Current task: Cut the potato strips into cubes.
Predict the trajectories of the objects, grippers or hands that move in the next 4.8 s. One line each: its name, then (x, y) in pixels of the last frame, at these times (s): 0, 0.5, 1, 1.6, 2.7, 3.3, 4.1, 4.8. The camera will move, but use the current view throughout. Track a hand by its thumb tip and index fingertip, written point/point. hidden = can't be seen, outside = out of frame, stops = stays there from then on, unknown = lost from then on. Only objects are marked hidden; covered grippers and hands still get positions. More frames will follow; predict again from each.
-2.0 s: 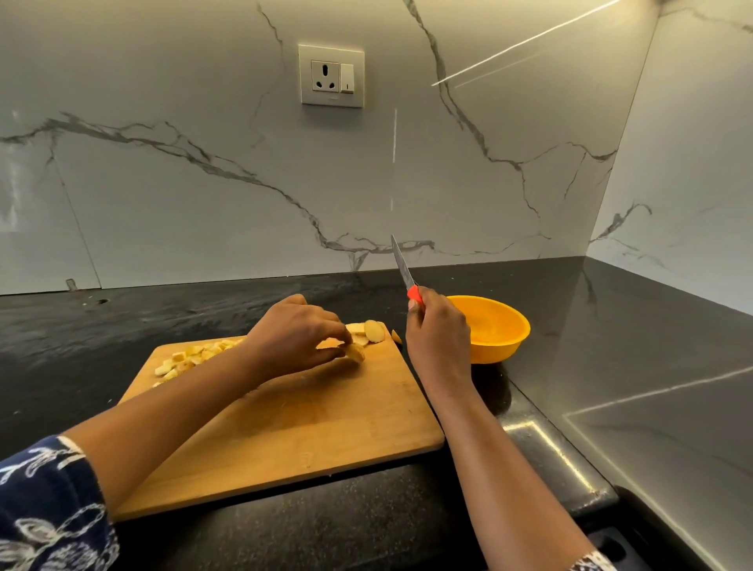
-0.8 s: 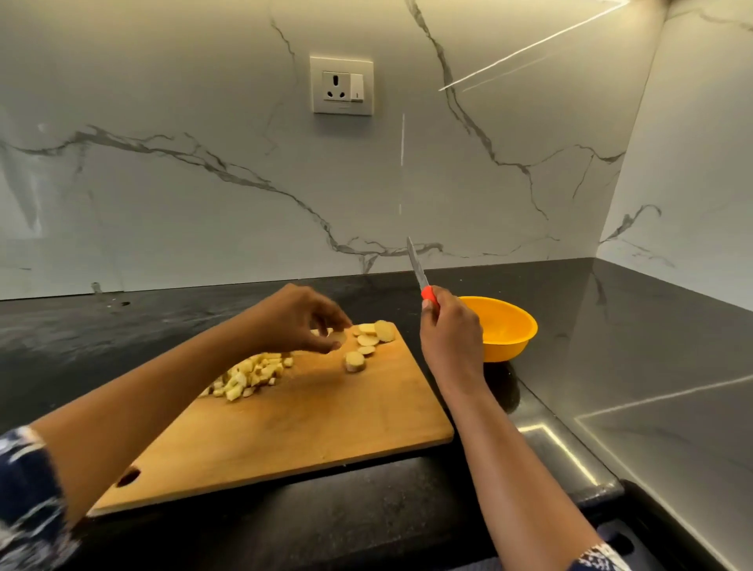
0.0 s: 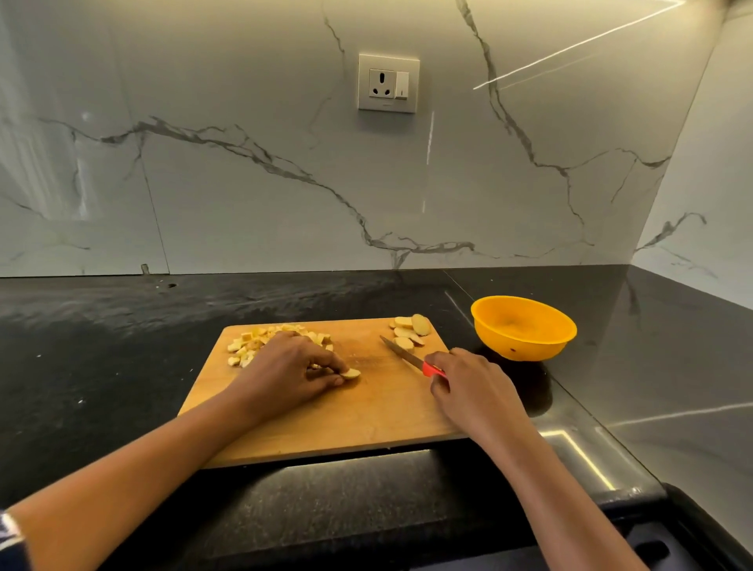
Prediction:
small knife with red handle: (421, 365) (417, 365) (403, 397) (389, 393) (382, 400) (380, 404) (415, 350) (408, 358)
thin round potato slice: (351, 373) (368, 379) (368, 379) (365, 380) (368, 384) (368, 382) (367, 381) hidden
left hand: (344, 377)/(353, 359) (358, 381)/(364, 370) (365, 385)/(373, 387) (347, 398)/(368, 381) (345, 396)/(365, 386) (345, 398)/(363, 388) (359, 385)/(381, 375) (348, 391)/(380, 358)
right hand: (425, 363)/(416, 339) (419, 368)/(415, 337) (404, 394)/(387, 351) (393, 396)/(377, 351) (392, 505)/(380, 440) (385, 416)/(366, 369) (418, 354)/(411, 320) (409, 365)/(406, 330)

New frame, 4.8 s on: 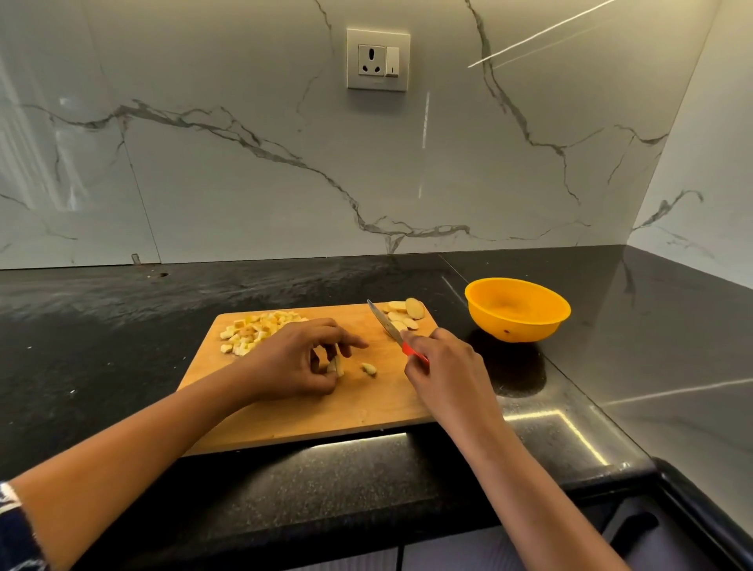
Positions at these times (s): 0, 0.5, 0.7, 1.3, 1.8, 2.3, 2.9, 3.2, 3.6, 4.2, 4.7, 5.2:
small knife with red handle: (401, 341) (408, 339) (414, 338) (400, 347) (355, 394) (351, 390) (356, 389) (361, 354) (340, 349) (381, 335) (395, 332) (369, 379)
left hand: (341, 375)/(372, 341) (331, 359)/(350, 336) (331, 358)/(344, 334) (311, 368)/(324, 348) (327, 361)/(319, 365) (323, 362)/(319, 362) (310, 351)/(307, 346) (292, 335)/(301, 319) (299, 339)/(330, 302) (294, 322)/(302, 295) (339, 359)/(343, 347) (335, 353)/(335, 341)
right hand: (402, 348)/(398, 313) (411, 345)/(406, 314) (417, 343)/(413, 313) (403, 355)/(393, 320) (349, 392)/(338, 344) (342, 396)/(334, 344) (356, 401)/(341, 351) (363, 358)/(349, 315) (364, 395)/(340, 356) (394, 377)/(375, 342) (401, 347)/(392, 310) (368, 376)/(355, 332)

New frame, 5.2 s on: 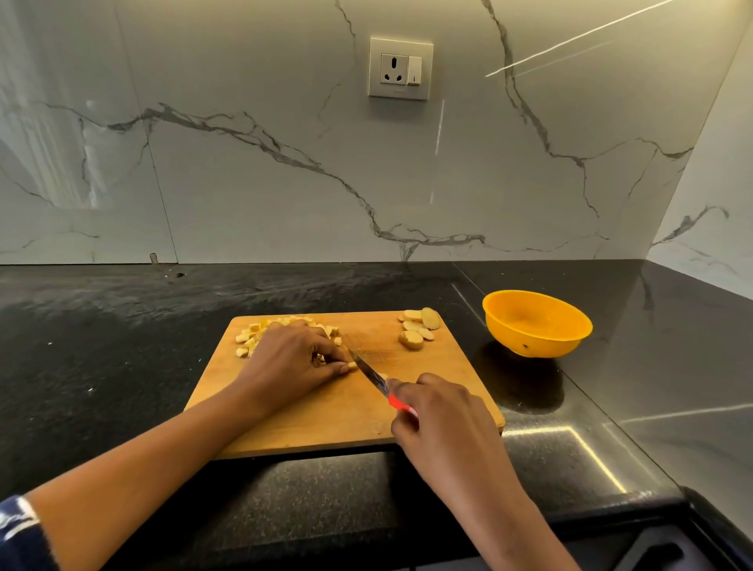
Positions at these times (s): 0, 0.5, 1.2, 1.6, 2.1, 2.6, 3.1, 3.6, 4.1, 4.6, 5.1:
small knife with red handle: (387, 391) (363, 384) (426, 335) (423, 344) (428, 345) (413, 359) (396, 389) (411, 407) (378, 356) (409, 326) (435, 320)
short potato strip: (383, 378) (383, 378) (383, 378) (383, 378) (385, 381) (363, 355) (358, 357) hidden hidden hidden hidden
left hand: (351, 362)/(351, 349) (353, 359)/(350, 347) (324, 329)/(331, 307) (350, 343)/(352, 332) (389, 378)/(399, 371) (373, 350)/(370, 332) (364, 348)/(369, 336) (361, 342)/(358, 332) (327, 337)/(359, 306) (336, 343)/(349, 327) (304, 317)/(311, 305)
right hand: (386, 388)/(374, 343) (366, 393)/(354, 363) (427, 343)/(422, 306) (425, 351)/(423, 313) (428, 353)/(428, 314) (414, 366)/(408, 325) (391, 384)/(382, 340) (404, 400)/(380, 362) (398, 391)/(369, 356) (423, 337)/(403, 304) (439, 329)/(434, 293)

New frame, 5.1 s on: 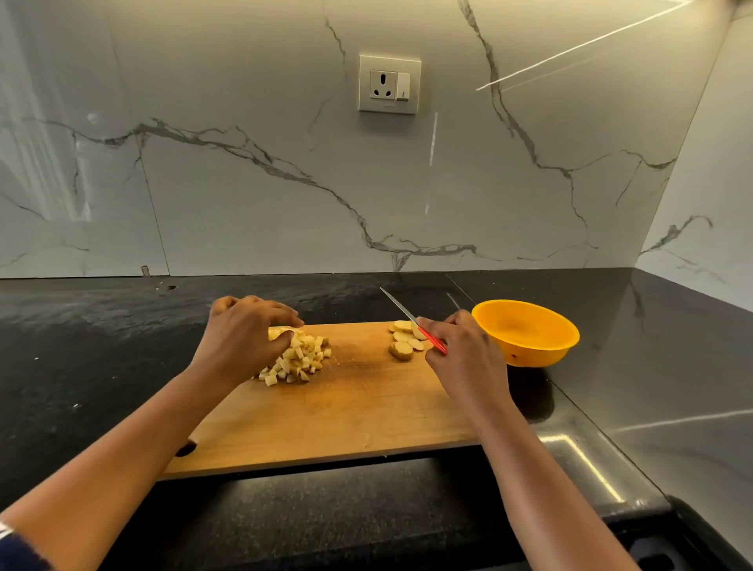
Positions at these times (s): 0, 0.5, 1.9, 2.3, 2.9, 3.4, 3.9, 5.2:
small knife with red handle: (424, 331) (436, 326) (403, 390) (387, 393) (402, 405) (370, 388) (406, 428) (381, 395)
round potato slice: (401, 348) (404, 347) (358, 373) stops
left hand: (293, 329)/(300, 316) (419, 354)/(406, 331) (341, 387)/(357, 375) (339, 391)/(364, 374) (337, 392)/(357, 372) (336, 393)/(359, 374) (336, 391)/(358, 380) (352, 371)/(358, 358)
right hand: (427, 339)/(422, 303) (442, 339)/(442, 302) (405, 391)/(394, 352) (388, 389)/(375, 350) (403, 396)/(386, 349) (375, 393)/(361, 353) (408, 425)/(388, 369) (382, 399)/(377, 352)

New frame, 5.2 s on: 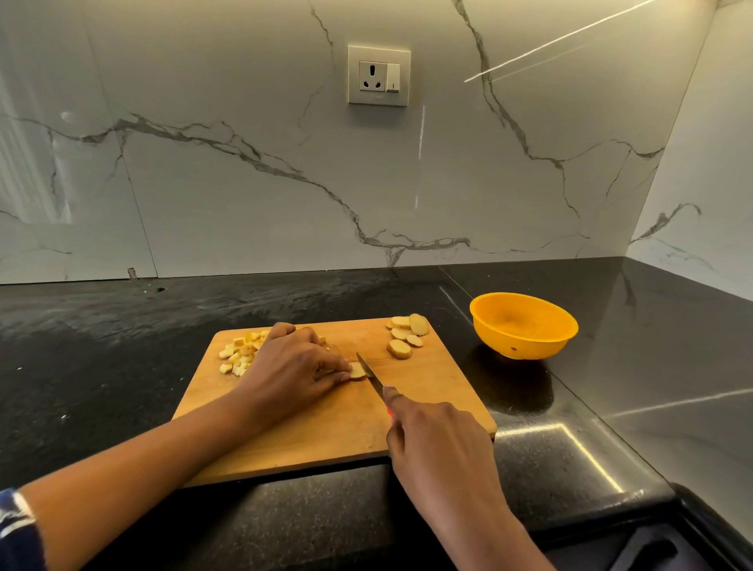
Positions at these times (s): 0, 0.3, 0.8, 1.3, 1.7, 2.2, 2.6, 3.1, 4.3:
small knife with red handle: (384, 394) (375, 386) (389, 402) (358, 384) (415, 379) (406, 326) (415, 329) (436, 325) (386, 392)
thick round potato slice: (399, 348) (399, 348) (399, 348) (399, 348) (399, 348) (399, 348) (399, 348) (399, 348) (350, 375)
left hand: (352, 370)/(357, 357) (351, 374)/(351, 366) (350, 369)/(353, 356) (350, 367)/(352, 356) (344, 360)/(344, 338) (326, 341)/(327, 335) (341, 362)/(347, 352) (355, 324)/(360, 317) (361, 379)/(350, 349)
right hand: (385, 399)/(378, 350) (376, 398)/(369, 351) (393, 415)/(382, 359) (369, 404)/(356, 354) (413, 386)/(404, 331) (407, 328)/(407, 293) (417, 329)/(419, 295) (438, 331)/(440, 300) (387, 391)/(376, 352)

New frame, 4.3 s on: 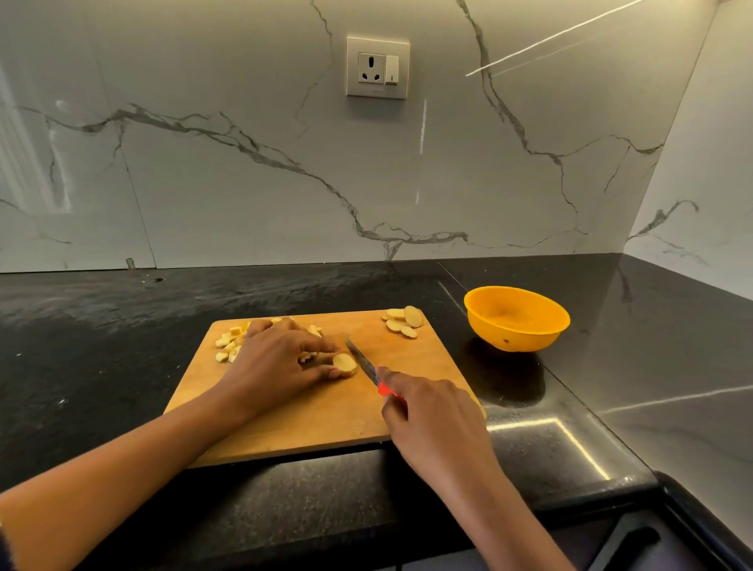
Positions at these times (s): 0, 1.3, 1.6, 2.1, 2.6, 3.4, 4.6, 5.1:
small knife with red handle: (378, 380) (393, 413) (384, 379) (371, 384) (360, 374) (393, 355) (407, 342) (409, 378)
left hand: (354, 368)/(345, 339) (341, 367)/(344, 351) (339, 364)/(342, 350) (346, 368)/(343, 366) (337, 387)/(351, 366) (334, 374)/(349, 343) (350, 366)/(367, 354) (350, 374)/(359, 333)
right hand: (379, 379)/(370, 341) (392, 406)/(376, 359) (385, 372)/(374, 329) (367, 379)/(357, 339) (358, 376)/(347, 347) (394, 355)/(385, 314) (409, 346)/(406, 314) (406, 372)/(398, 338)

